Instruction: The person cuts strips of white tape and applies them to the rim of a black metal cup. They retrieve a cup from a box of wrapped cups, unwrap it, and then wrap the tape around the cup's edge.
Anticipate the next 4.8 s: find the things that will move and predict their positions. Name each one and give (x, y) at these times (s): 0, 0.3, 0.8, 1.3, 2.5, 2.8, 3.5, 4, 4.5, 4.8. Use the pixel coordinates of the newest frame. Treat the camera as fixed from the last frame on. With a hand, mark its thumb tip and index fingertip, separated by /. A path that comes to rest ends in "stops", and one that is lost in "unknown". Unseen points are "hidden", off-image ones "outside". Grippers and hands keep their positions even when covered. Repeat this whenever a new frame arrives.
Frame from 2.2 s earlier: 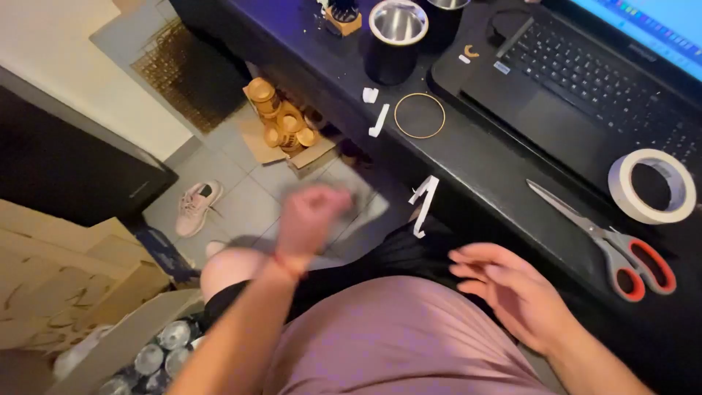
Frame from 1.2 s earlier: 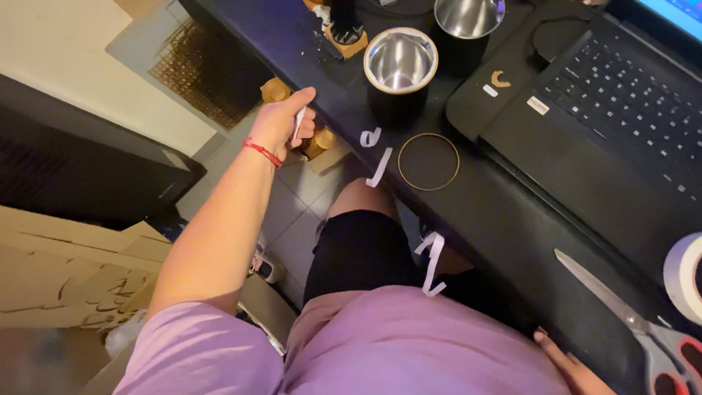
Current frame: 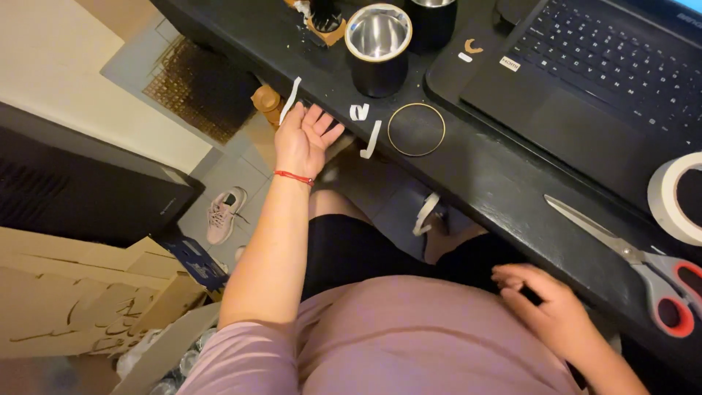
curled white tape strip: (359, 112) (359, 112) (359, 112) (359, 115) (289, 89) (279, 88) stops
hooked white tape strip: (372, 140) (372, 140) (372, 140) (372, 140) (372, 140) (372, 140) (372, 140) (372, 140) (371, 135) (304, 112)
left hand: (301, 104)/(314, 102) (294, 106)/(305, 101) (280, 146)/(291, 149) (350, 107)/(329, 133) (287, 98)/(282, 94) (283, 77)/(272, 87) (276, 118)/(275, 111) (360, 127)/(371, 152) (369, 139)/(366, 147) (302, 104)/(301, 115)
right hand: (504, 292)/(494, 271) (492, 290)/(481, 275) (495, 289)/(484, 273) (492, 298)/(479, 283) (485, 282)/(474, 266) (484, 281)/(472, 266) (483, 283)/(471, 266) (477, 281)/(464, 266) (482, 283)/(468, 269) (484, 283)/(470, 269)

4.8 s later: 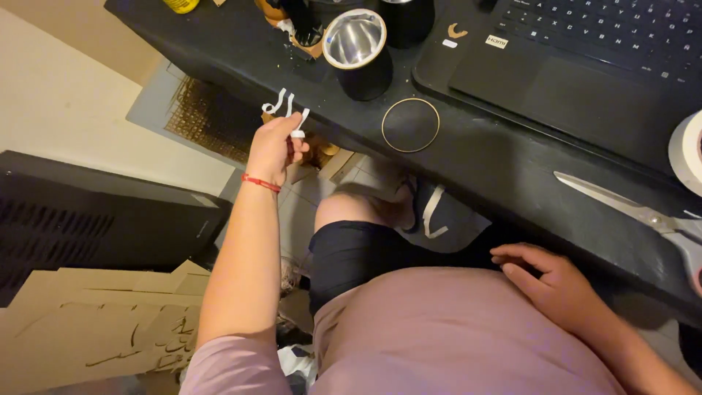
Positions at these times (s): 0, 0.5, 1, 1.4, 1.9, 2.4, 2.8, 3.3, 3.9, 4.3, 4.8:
long white tape strip: (432, 212) (432, 212) (438, 203) (420, 215) (420, 234) (397, 255) (380, 267) outside outside outside outside
left hand: (299, 116)/(300, 127) (317, 105)/(315, 142) (450, 201)/(445, 213) (430, 234)/(432, 241) (406, 263)/(409, 295) (392, 290)/(431, 242) (422, 271)/(420, 227) (448, 293)/(456, 305) (448, 304)/(448, 328) (457, 316)/(462, 333) (455, 298)/(456, 319)
right hand: (507, 268)/(491, 255) (509, 268)/(495, 256) (471, 241)/(457, 224) (457, 240)/(449, 218) (424, 238)/(410, 214) (422, 222)/(426, 213) (451, 209)/(436, 196) (492, 292)/(490, 238) (485, 286)/(492, 287) (485, 280)/(490, 294) (486, 292)/(491, 295)

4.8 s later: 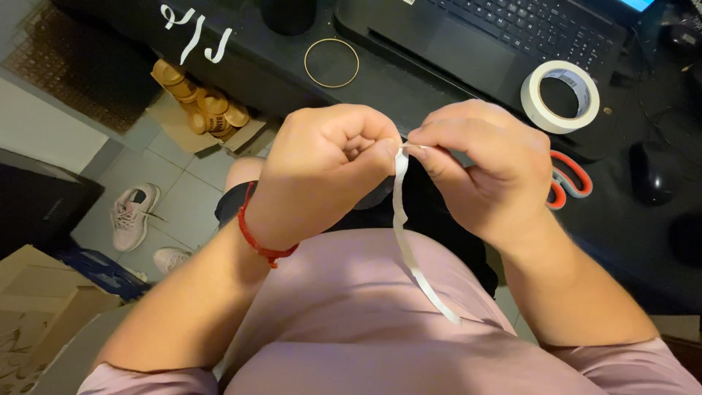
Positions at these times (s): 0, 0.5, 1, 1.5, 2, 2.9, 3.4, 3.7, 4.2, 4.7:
long white tape strip: (401, 225) (391, 209) (380, 174) (367, 172) (406, 216) (403, 225) (402, 224) (405, 190) (413, 159) (406, 164)
short white tape piece: hidden hidden hidden (310, 107) (290, 99) (242, 44) (243, 42) (239, 63) stops
left hand: (385, 149)/(386, 171) (367, 137)/(371, 149) (327, 94)/(340, 101) (282, 81)/(294, 91) (264, 83)/(269, 82) (229, 32)/outside (241, 42)/(186, 7) (303, 104)/(309, 84) (398, 178)/(411, 173) (401, 174)/(413, 190)
right hand: (411, 141)/(415, 145) (421, 168)/(414, 172) (410, 192)/(397, 193) (429, 224)/(422, 226) (448, 220)/(450, 226) (444, 231)/(443, 237) (442, 224)/(442, 233) (447, 162)/(450, 179) (464, 106)/(472, 117) (472, 95)/(480, 104)

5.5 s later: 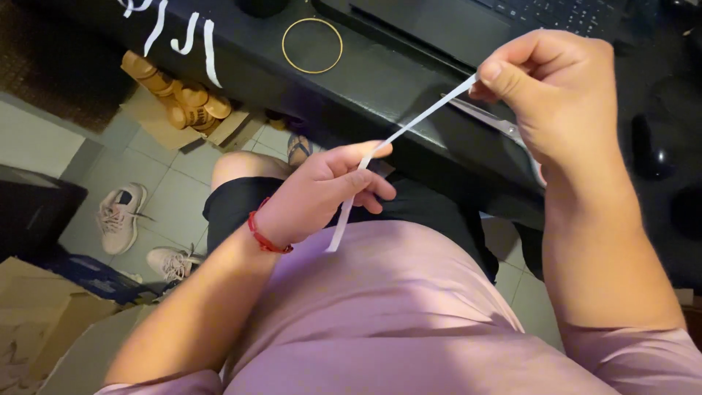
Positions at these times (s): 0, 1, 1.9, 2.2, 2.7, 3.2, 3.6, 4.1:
long white tape strip: (389, 140) (384, 182) (364, 222) (369, 208) (393, 221) (514, 200) (524, 261) (487, 252)
short white tape piece: hidden hidden hidden hidden hidden (360, 157) (284, 93) (239, 40)
left hand: (373, 175)/(394, 149) (333, 215)/(348, 244) (325, 208)/(334, 234) (345, 205)/(350, 235) (341, 181)/(349, 213) (317, 172)/(328, 197) (271, 115)/(286, 115) (223, 37)/(235, 58)
right hand: (476, 66)/(481, 73) (501, 78)/(504, 92) (368, 194)/(367, 191) (385, 194)/(377, 198) (419, 170)/(403, 187) (591, 99)/(582, 106) (510, 190)/(509, 188) (466, 204)/(469, 207)

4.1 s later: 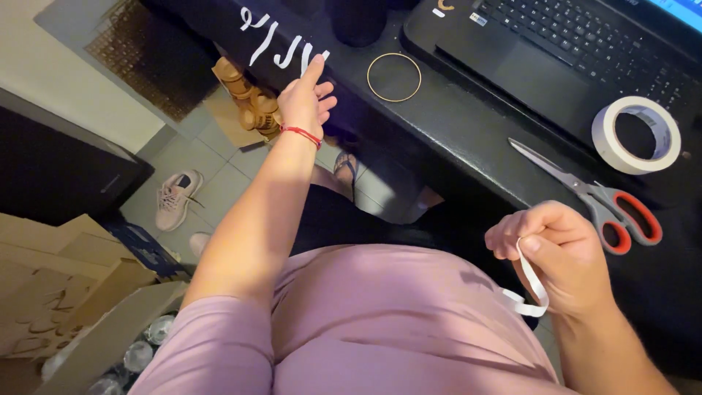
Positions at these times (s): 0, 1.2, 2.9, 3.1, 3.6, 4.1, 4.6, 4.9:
long white tape strip: (537, 291) (452, 218) (329, 89) hidden hidden hidden (327, 78) (327, 78)
left hand: (318, 56)/(319, 75) (413, 177)/(428, 180) (333, 67)/(334, 92) (340, 68)/(346, 100) unknown
right hand: (522, 240)/(524, 243) (470, 192)/(496, 171) (427, 172)/(422, 144) (449, 208)/(442, 193) (613, 255)/(578, 247) outside (590, 218)/(578, 217) (512, 190)/(507, 186)

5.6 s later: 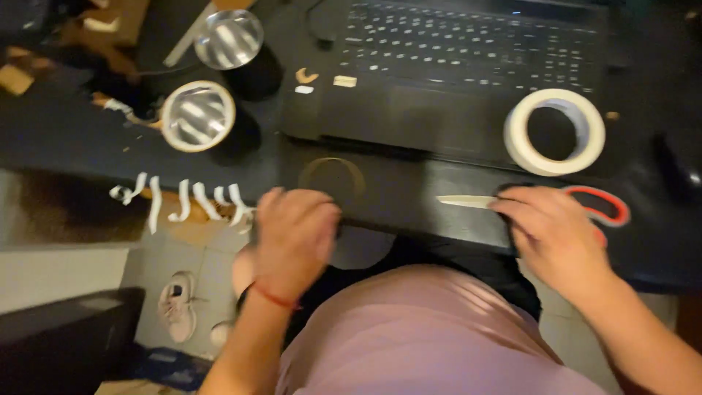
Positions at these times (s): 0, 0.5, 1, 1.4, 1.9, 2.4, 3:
thin gold ring: (331, 184) (434, 193) stops
red and grey scissors: (516, 205) (570, 216) (600, 224) stops
black metal cup with taped rim: (208, 121) (208, 121) (208, 121) (208, 121) (208, 121) (208, 121) (217, 69)
black metal cup: (239, 53) (239, 53) (239, 53) (247, 48) outside outside outside
left hand: (325, 217)/(336, 220) (409, 217)/(421, 223) (213, 117)/(176, 60) (236, 85)/(239, 16) (242, 12)/outside (253, 82)/outside (222, 101)/(220, 33)
right hand: (518, 219)/(493, 206) (589, 240)/(564, 220) (513, 245)/(500, 241) (511, 241)/(500, 242) (506, 244)/(494, 241) (501, 245)/(490, 240) (501, 240)/(490, 237)

